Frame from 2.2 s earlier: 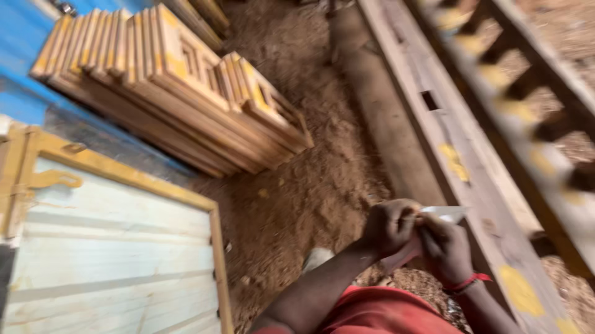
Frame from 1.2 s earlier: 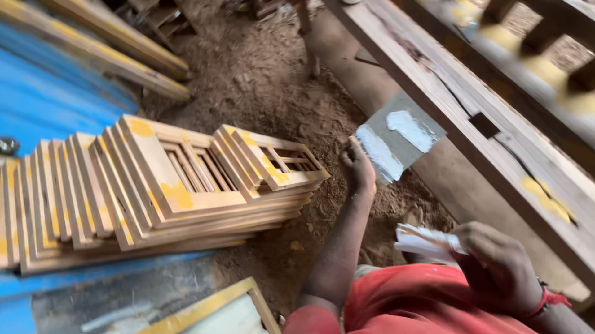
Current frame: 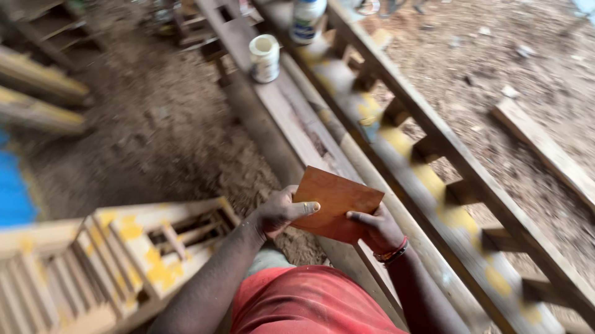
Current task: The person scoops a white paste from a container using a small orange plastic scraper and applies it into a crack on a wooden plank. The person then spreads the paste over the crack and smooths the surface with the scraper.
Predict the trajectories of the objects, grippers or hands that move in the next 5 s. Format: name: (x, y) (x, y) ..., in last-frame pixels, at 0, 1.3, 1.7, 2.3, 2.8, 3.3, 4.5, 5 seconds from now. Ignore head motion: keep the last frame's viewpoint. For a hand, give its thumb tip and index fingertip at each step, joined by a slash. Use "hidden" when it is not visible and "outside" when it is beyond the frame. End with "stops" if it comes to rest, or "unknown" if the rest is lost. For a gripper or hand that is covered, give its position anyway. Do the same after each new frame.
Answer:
orange laminate sheet: (335, 204) (365, 131) (322, 111) (325, 123) (320, 109) (320, 153) (331, 153) (326, 150)
left hand: (318, 205)/(330, 196) (337, 154)/(345, 136) (309, 122)/(315, 124) (312, 139)/(324, 132) (311, 113)/(326, 107) (311, 148)/(327, 146) (316, 175)/(328, 174) (312, 178)/(329, 160)
right hand: (351, 213)/(348, 192) (381, 162)/(384, 151) (387, 155)/(413, 142) (364, 146)/(382, 112) (347, 163)/(357, 149) (335, 185)/(329, 166) (343, 173)/(341, 166) (331, 169)/(331, 170)

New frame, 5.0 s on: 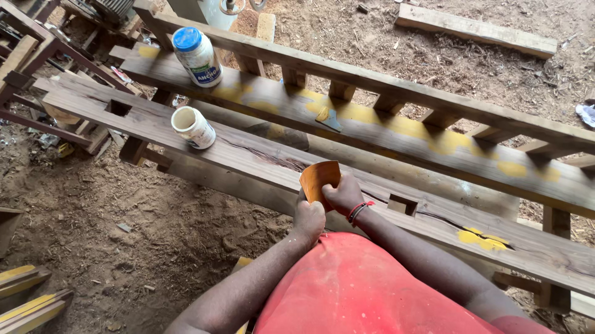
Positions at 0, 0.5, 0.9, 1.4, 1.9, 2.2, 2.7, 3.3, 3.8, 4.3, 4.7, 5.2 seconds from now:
orange laminate sheet: (319, 180) (317, 185) (318, 182) (320, 182) (324, 179) (325, 171) (273, 131) (279, 103) (287, 84) stops
narrow orange scraper strip: hidden hidden hidden hidden (343, 184) (355, 185) (393, 196) (339, 210) (345, 209) (302, 214) (365, 195) (285, 162)
left hand: (320, 206)/(320, 181) (314, 210)/(314, 191) (317, 211)/(308, 188) (323, 210)/(311, 188) (329, 204)/(334, 183) (329, 200)/(336, 194) (288, 166)/(297, 157) (272, 109)/(280, 117) (307, 149)/(314, 155) (290, 206)/(297, 203) (274, 189)/(279, 159) (218, 162)/(218, 156)
right hand: (327, 186)/(326, 186) (323, 191)/(322, 190) (320, 191)/(317, 187) (317, 192)/(318, 189) (338, 184)/(334, 178) (350, 180)/(346, 176) (388, 184)/(384, 181) (340, 206)/(346, 199) (348, 209)/(356, 204) (321, 208)/(321, 201) (364, 204)/(362, 201) (292, 176)/(294, 176)

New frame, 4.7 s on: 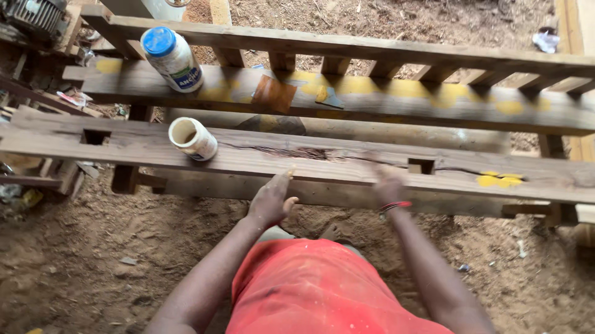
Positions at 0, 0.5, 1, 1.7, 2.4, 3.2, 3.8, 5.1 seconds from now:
narrow orange scraper strip: (379, 170) (290, 161) (363, 164) (371, 176) (378, 179) (197, 189) (276, 175) (270, 174)
small white jar of brown powder: (192, 138) (192, 138) (192, 138) (199, 144) (203, 171) (154, 151) (197, 146) (199, 145)
left hand: (296, 199)/(292, 168) (224, 183)/(222, 178) (204, 164)/(189, 141) (209, 154)/(179, 124) (193, 172)/(176, 163) (165, 169)/(129, 138) (189, 154)/(202, 127) (181, 151)/(201, 128)
right hand: (381, 179)/(377, 176) (303, 173)/(304, 172) (337, 175)/(344, 171) (377, 192)/(378, 191) (372, 171)/(371, 172) (209, 199)/(196, 187) (277, 189)/(280, 183) (275, 184)/(277, 178)

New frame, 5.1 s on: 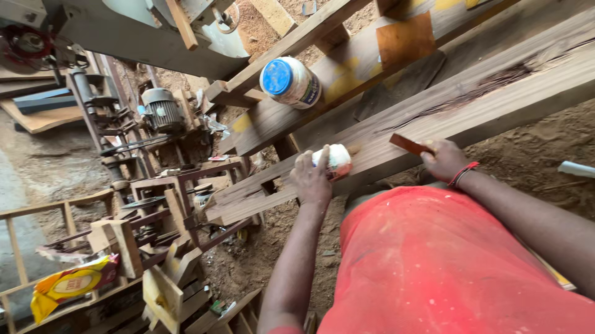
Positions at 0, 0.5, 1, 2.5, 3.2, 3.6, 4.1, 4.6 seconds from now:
narrow orange scraper strip: (410, 146) (407, 143) (406, 147) (408, 151) (419, 147) (433, 144) (428, 153) (355, 158)
small white jar of brown powder: (332, 162) (331, 163) (333, 164) (332, 167) (319, 169) (299, 166) (314, 162) (320, 157)
left hand: (322, 176)/(326, 148) (331, 179)/(328, 147) (336, 182)/(328, 147) (329, 189)/(327, 153) (323, 191)/(302, 161) (314, 177)/(282, 154) (319, 173)/(297, 148) (321, 170)/(305, 143)
right hand: (423, 154)/(420, 146) (422, 149)/(418, 141) (420, 153)/(416, 147) (423, 153)/(417, 145) (434, 151)/(431, 142) (446, 151)/(449, 137) (436, 167)/(437, 157) (362, 160)/(366, 150)

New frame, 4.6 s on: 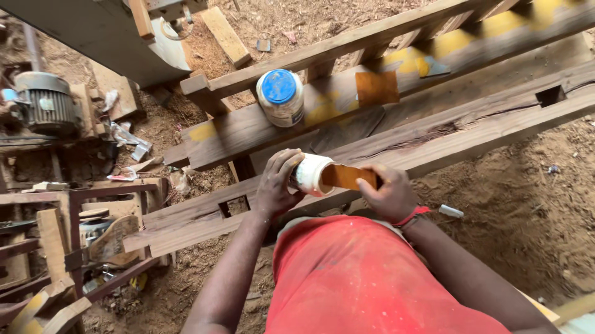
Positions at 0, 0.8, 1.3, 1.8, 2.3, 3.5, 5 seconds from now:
narrow orange scraper strip: (351, 177) (376, 167) (360, 171) (354, 169) (356, 163) (331, 170) (438, 180)
small white jar of brown powder: (311, 174) (362, 171) (347, 183) (319, 183) (289, 186) (307, 176) (246, 122)
blue jar lid: (278, 86) (278, 86) (278, 86) (278, 86) (278, 86) (278, 86) (299, 89)
left hand: (307, 189)/(301, 157) (348, 186)/(351, 156) (339, 200)/(328, 173) (319, 198)/(300, 175) (297, 202)/(267, 183) (321, 190)/(288, 165) (315, 113)/(290, 84)
right hand: (359, 180)/(361, 170) (376, 174)/(362, 164) (363, 171)/(355, 169) (369, 166)/(363, 163) (370, 162)/(364, 156) (358, 172)/(351, 166) (448, 184)/(448, 182)

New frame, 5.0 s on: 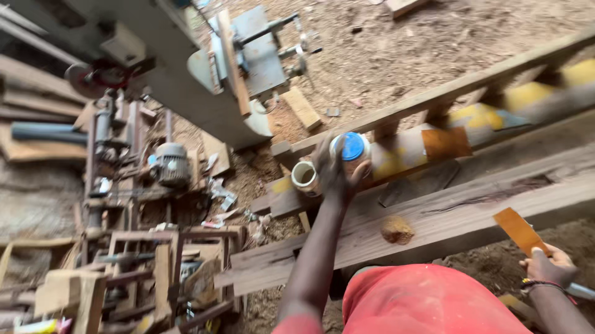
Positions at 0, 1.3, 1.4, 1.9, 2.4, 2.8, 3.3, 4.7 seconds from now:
narrow orange scraper strip: (521, 232) (489, 204) (493, 206) (469, 201) (478, 209) (488, 218) (488, 242) (440, 215)
large white glue jar: (352, 158) (352, 158) (352, 158) (352, 158) (352, 158) (341, 153) (356, 150) (390, 231)
blue jar lid: (350, 146) (317, 145) (309, 150) (299, 167) (302, 164) (298, 173) stops
left hand: (365, 165)/(340, 143) (328, 140)/(304, 140) (327, 146)/(304, 143) (319, 165)/(296, 152) (330, 171)/(305, 147) (356, 169)/(322, 148) (350, 166)/(340, 151) (386, 246)/(379, 210)
right hand: (534, 237)/(535, 235) (504, 210)/(503, 205) (510, 212)/(509, 211) (487, 209)/(489, 203) (498, 222)/(497, 218) (504, 239)/(506, 234) (504, 261)/(508, 258) (452, 231)/(448, 223)

